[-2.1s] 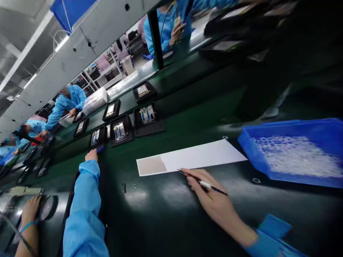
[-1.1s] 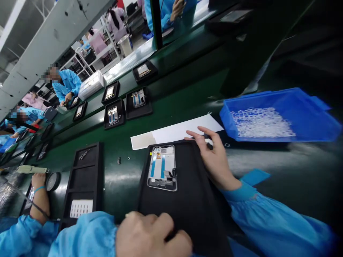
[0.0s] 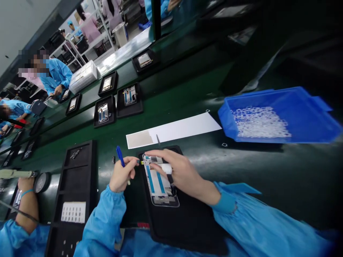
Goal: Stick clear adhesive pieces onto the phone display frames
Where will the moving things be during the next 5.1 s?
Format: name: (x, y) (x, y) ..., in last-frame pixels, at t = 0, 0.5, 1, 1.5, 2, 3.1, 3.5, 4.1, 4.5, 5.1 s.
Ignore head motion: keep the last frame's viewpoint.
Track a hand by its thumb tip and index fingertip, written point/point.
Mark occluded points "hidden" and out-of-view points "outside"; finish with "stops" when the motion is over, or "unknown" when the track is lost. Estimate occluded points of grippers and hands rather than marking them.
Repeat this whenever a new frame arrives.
blue pen-shaped tool: (122, 160) (118, 169) (124, 177) (124, 172) (132, 179) (124, 164) (132, 166) (137, 166) (145, 163) (152, 164)
black tweezers with white wrap: (165, 164) (169, 164) (166, 165) (170, 160) (171, 158) (208, 144) (241, 137) (171, 161) (174, 163) (175, 163)
left hand: (138, 158)/(138, 161) (116, 159)/(133, 161) (128, 166)/(141, 176) (137, 165)/(136, 164) (146, 167)/(146, 167) (138, 161)/(134, 161) (147, 162)/(147, 161) (150, 163)/(150, 161) (157, 163)/(157, 162) (160, 163)/(162, 162)
right hand: (152, 162)/(145, 154) (153, 164)/(150, 155) (151, 167)/(148, 157) (153, 163)/(153, 153) (155, 160)/(156, 151) (190, 141)/(193, 134) (222, 131)/(215, 125) (172, 165)/(160, 155) (173, 166)/(164, 160) (175, 166)/(165, 160)

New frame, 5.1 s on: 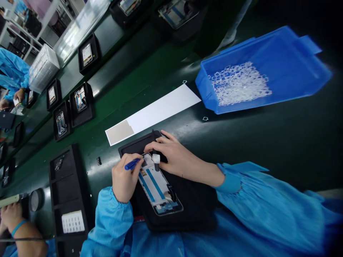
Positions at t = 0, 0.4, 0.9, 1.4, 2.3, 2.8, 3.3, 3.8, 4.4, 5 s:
black tray with phone display frame: (162, 186) (162, 186) (162, 186) (162, 186) (162, 186) (162, 186) (162, 186) (162, 186) (162, 186) (147, 200)
blue pen-shaped tool: (133, 163) (125, 159) (151, 172) (138, 144) (126, 141) (137, 146) (138, 146) (146, 147) (143, 146) (99, 136)
black tweezers with white wrap: (156, 155) (156, 156) (180, 138) (150, 115) (161, 117) (160, 148) (159, 149) (161, 149) (157, 154) (181, 148)
small clear adhesive piece: hidden hidden hidden hidden (136, 128) (141, 157) (141, 157) (142, 156) (142, 158) hidden
left hand: (141, 160)/(143, 157) (137, 157)/(138, 156) (136, 164)/(142, 157) (127, 142)/(132, 133) (122, 140)/(126, 134) (139, 153)/(141, 156) stops
right hand: (157, 157)/(146, 155) (154, 157)/(145, 156) (164, 134)/(154, 129) (136, 119)/(138, 121) (142, 119)/(151, 122) (146, 150)/(153, 155) (146, 150)/(153, 155) (147, 151)/(153, 155) (145, 156)/(152, 159) (163, 139)/(156, 136)

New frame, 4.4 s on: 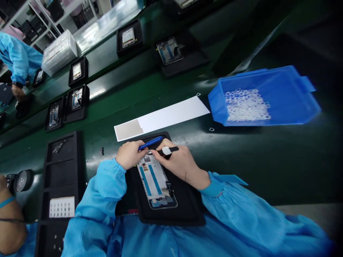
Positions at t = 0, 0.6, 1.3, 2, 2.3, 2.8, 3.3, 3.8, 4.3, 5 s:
black tray with phone display frame: (162, 182) (159, 184) (94, 90) stops
black tray with phone display frame: (77, 104) (77, 104) (68, 105) (73, 106) (141, 180) (160, 182) stops
blue pen-shaped tool: (150, 143) (107, 126) (76, 113) (86, 124) (91, 134) (98, 148) (100, 151) (94, 153) (143, 189) (109, 182)
black tweezers with white wrap: (166, 151) (193, 147) (187, 134) (181, 129) (184, 132) (165, 136) (165, 136) (165, 136) (160, 156) (162, 164)
right hand: (153, 150)/(159, 155) (178, 136)/(170, 133) (174, 127)/(167, 119) (172, 123)/(163, 116) (176, 125)/(169, 117) (157, 137)/(152, 126) (156, 137)/(151, 128) (157, 137)/(151, 129) (141, 160)/(137, 149) (144, 166)/(141, 155)

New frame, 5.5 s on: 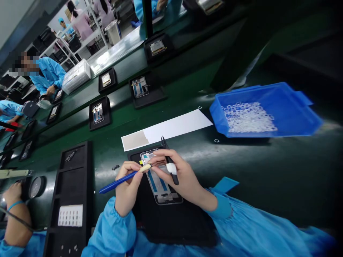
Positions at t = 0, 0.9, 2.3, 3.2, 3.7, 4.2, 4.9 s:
blue pen-shaped tool: (123, 180) (128, 187) (123, 160) (131, 160) (142, 160) (145, 160) (151, 171)
black tweezers with white wrap: (170, 164) (168, 160) (205, 148) (167, 156) (170, 159) stops
left hand: (139, 169)/(139, 171) (143, 172)/(142, 175) (136, 157)/(130, 157) (141, 160)/(137, 157) (150, 161)/(150, 158) (153, 161)/(153, 158) (157, 165)/(159, 163)
right hand: (154, 165)/(153, 154) (153, 162)/(152, 152) (195, 142)/(190, 138) (170, 158)/(157, 151) (168, 161)/(159, 154) (172, 162)/(160, 155) (172, 161)/(160, 156)

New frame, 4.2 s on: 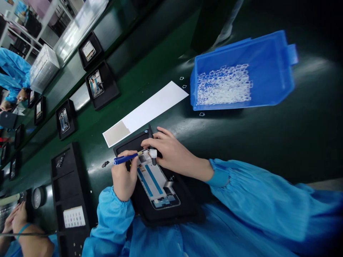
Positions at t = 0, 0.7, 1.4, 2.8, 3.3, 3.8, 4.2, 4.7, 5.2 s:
blue pen-shaped tool: (128, 158) (135, 168) (96, 170) (150, 170) (139, 161) (133, 144) (133, 144) (117, 139) (135, 146)
black tweezers with white wrap: (153, 150) (153, 150) (153, 150) (153, 150) (158, 121) (138, 119) (137, 120) (160, 137) (161, 144)
left hand: (135, 156)/(135, 153) (140, 160)/(141, 158) (114, 160)/(116, 162) (135, 163)/(142, 154) (130, 156)/(136, 146) (128, 146)/(129, 136) (127, 146)/(129, 136) (122, 141)/(124, 138) (138, 150)/(136, 156)
right hand: (156, 152)/(142, 148) (156, 151)/(143, 149) (154, 151)/(142, 148) (157, 151)/(142, 149) (146, 120)/(140, 122) (129, 123)/(133, 124) (129, 124)/(133, 124) (143, 136)/(152, 140) (146, 146)/(151, 151)

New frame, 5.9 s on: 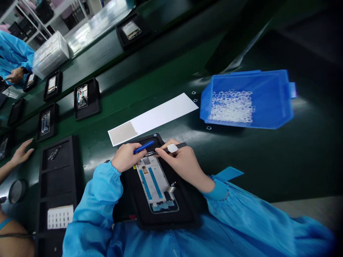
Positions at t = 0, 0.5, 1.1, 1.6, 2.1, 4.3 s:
black tray with phone display frame: (159, 184) (159, 184) (159, 184) (159, 185) (160, 187) (119, 94)
blue pen-shaped tool: (144, 147) (148, 149) (148, 149) (127, 156) (132, 215) hidden
black tweezers with white wrap: (171, 148) (171, 148) (170, 153) (189, 150) (196, 157) (258, 144)
left hand: (145, 151)/(144, 156) (146, 153)/(144, 154) (145, 153)/(144, 153) (132, 158)/(131, 154) (136, 204)/(123, 182) unknown
right hand: (156, 148)/(161, 154) (157, 148)/(161, 155) (156, 152)/(160, 156) (171, 146)/(171, 150) (185, 148)/(171, 142) (239, 136)/(224, 131)

